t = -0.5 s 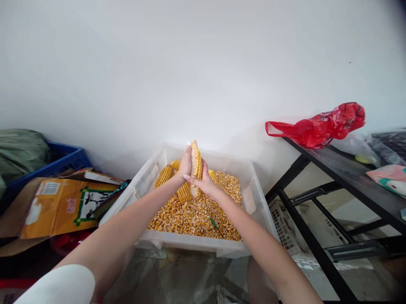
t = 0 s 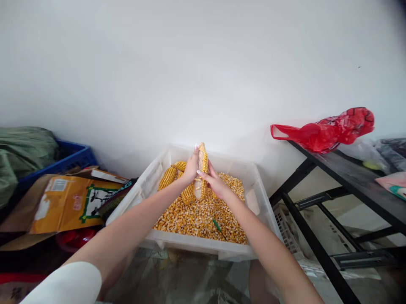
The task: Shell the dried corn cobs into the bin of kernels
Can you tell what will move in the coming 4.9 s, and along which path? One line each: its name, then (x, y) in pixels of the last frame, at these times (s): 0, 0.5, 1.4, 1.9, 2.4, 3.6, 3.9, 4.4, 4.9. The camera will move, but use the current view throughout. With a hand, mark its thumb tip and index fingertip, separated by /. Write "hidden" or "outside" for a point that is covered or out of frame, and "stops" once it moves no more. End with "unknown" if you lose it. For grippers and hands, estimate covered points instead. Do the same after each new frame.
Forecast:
partly shelled corn cob: (202, 170) (202, 171) (204, 171) (211, 163) (212, 162) (203, 176) (203, 176) (204, 174) (211, 168)
left hand: (197, 150)/(205, 159) (197, 150)/(205, 157) (204, 150)/(210, 158) (214, 153)/(219, 147) (216, 155)/(221, 144) (205, 147)/(212, 158) (203, 146)/(210, 156) (202, 151)/(209, 157) (216, 161)/(216, 159)
right hand: (200, 175)/(206, 156) (202, 175)/(205, 158) (206, 166)/(210, 154) (211, 163)/(223, 147) (211, 164)/(228, 146) (199, 172)/(209, 154) (206, 166)/(203, 157) (205, 167)/(207, 160) unknown

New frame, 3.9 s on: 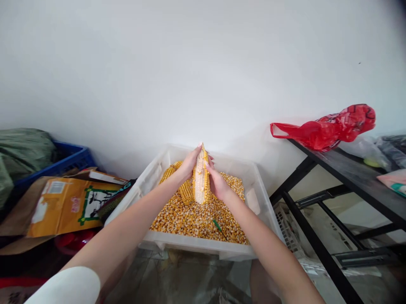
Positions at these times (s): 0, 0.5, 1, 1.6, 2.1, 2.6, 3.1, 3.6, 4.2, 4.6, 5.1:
partly shelled corn cob: (202, 176) (204, 174) (210, 168) (210, 183) (208, 185) (206, 184) (204, 184) (206, 184) (206, 186) (205, 185) (207, 183)
left hand: (202, 146)/(210, 156) (201, 150)/(208, 157) (215, 161)/(216, 159) (218, 175)/(219, 171) (215, 168)/(219, 169) (213, 166)/(218, 166) (213, 166)/(218, 167) (219, 172)/(219, 170) (218, 172)/(220, 171) (219, 173)/(219, 169) (217, 170)/(217, 166)

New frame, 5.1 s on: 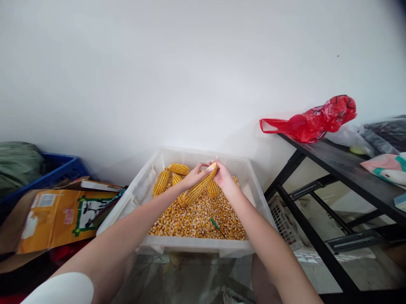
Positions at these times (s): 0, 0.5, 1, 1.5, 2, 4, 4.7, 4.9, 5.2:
partly shelled corn cob: (201, 183) (200, 185) (206, 176) (205, 179) (206, 177) (211, 171) stops
left hand: (209, 169)/(210, 166) (207, 168)/(213, 169) (207, 168)/(211, 170) (205, 166)/(210, 175) (206, 166)/(214, 177) (205, 164)/(211, 175) (205, 166)/(214, 178) stops
right hand: (215, 157)/(213, 162) (218, 158)/(213, 162) (215, 161)/(217, 158) (212, 162)/(217, 161) (221, 155)/(218, 160) (213, 166)/(220, 155) (215, 164)/(222, 156) (213, 162)/(223, 157) (212, 166)/(220, 156)

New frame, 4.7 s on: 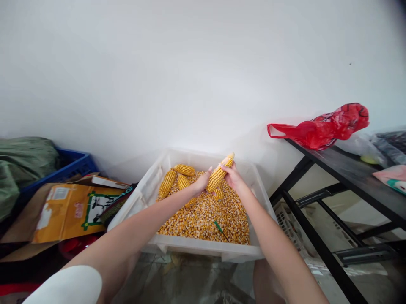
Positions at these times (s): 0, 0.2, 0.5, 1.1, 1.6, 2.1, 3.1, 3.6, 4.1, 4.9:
partly shelled corn cob: (219, 172) (221, 172) (219, 172) (223, 170) (222, 169) (225, 169) (225, 166) (228, 169) stops
left hand: (212, 168)/(220, 180) (213, 168)/(220, 181) (213, 167)/(218, 180) (216, 167)/(223, 175) (215, 168)/(219, 173) (218, 171)/(221, 173) (213, 164)/(220, 171) (222, 172)/(223, 172) (214, 167)/(221, 174) (223, 175)/(224, 168)
right hand: (222, 166)/(228, 159) (220, 165)/(230, 160) (219, 168)/(226, 158) (225, 164)/(234, 154) (224, 165)/(230, 155) (224, 163)/(233, 155) (222, 163)/(239, 152) (233, 158)/(241, 156) (231, 160)/(236, 159) (233, 163)/(235, 162)

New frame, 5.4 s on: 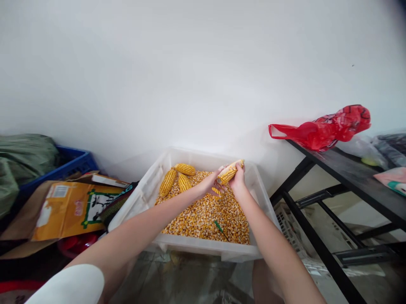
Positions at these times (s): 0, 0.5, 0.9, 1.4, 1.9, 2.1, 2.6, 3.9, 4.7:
left hand: (222, 171)/(227, 171) (222, 171)/(226, 171) (221, 175)/(222, 173) (215, 168)/(220, 176) (218, 171)/(221, 176) (221, 176)/(223, 176) (219, 171)/(222, 174) (222, 175)/(222, 173) (221, 176)/(223, 176)
right hand: (238, 164)/(238, 163) (235, 162)/(237, 160) (227, 163)/(231, 161) (226, 164)/(231, 162) (227, 164)/(232, 163) (228, 164)/(232, 164) (231, 162)/(234, 163) (232, 163)/(233, 164) (233, 165)/(233, 166)

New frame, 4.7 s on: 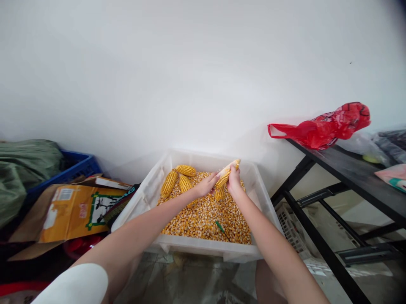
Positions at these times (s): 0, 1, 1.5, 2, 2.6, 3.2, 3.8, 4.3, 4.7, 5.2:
partly shelled corn cob: (227, 174) (225, 175) (227, 175) (224, 175) (223, 166) (221, 171) (217, 170) (215, 172) (216, 173) (216, 168)
left hand: (221, 176)/(223, 176) (217, 170)/(224, 177) (220, 176)/(224, 177) (210, 171)/(218, 177) (217, 174)/(216, 173) (221, 190)/(220, 187) (216, 189)/(216, 188) (212, 190)/(211, 190) (211, 190)/(211, 186) (215, 184)/(215, 180)
right hand: (232, 166)/(233, 166) (233, 165)/(229, 167) (234, 167)/(232, 168) (232, 168)/(230, 168) (232, 162)/(230, 161) (221, 163)/(223, 163) (222, 164)/(221, 163) (220, 166)/(220, 162) (219, 163)/(221, 164) (222, 164)/(223, 162)

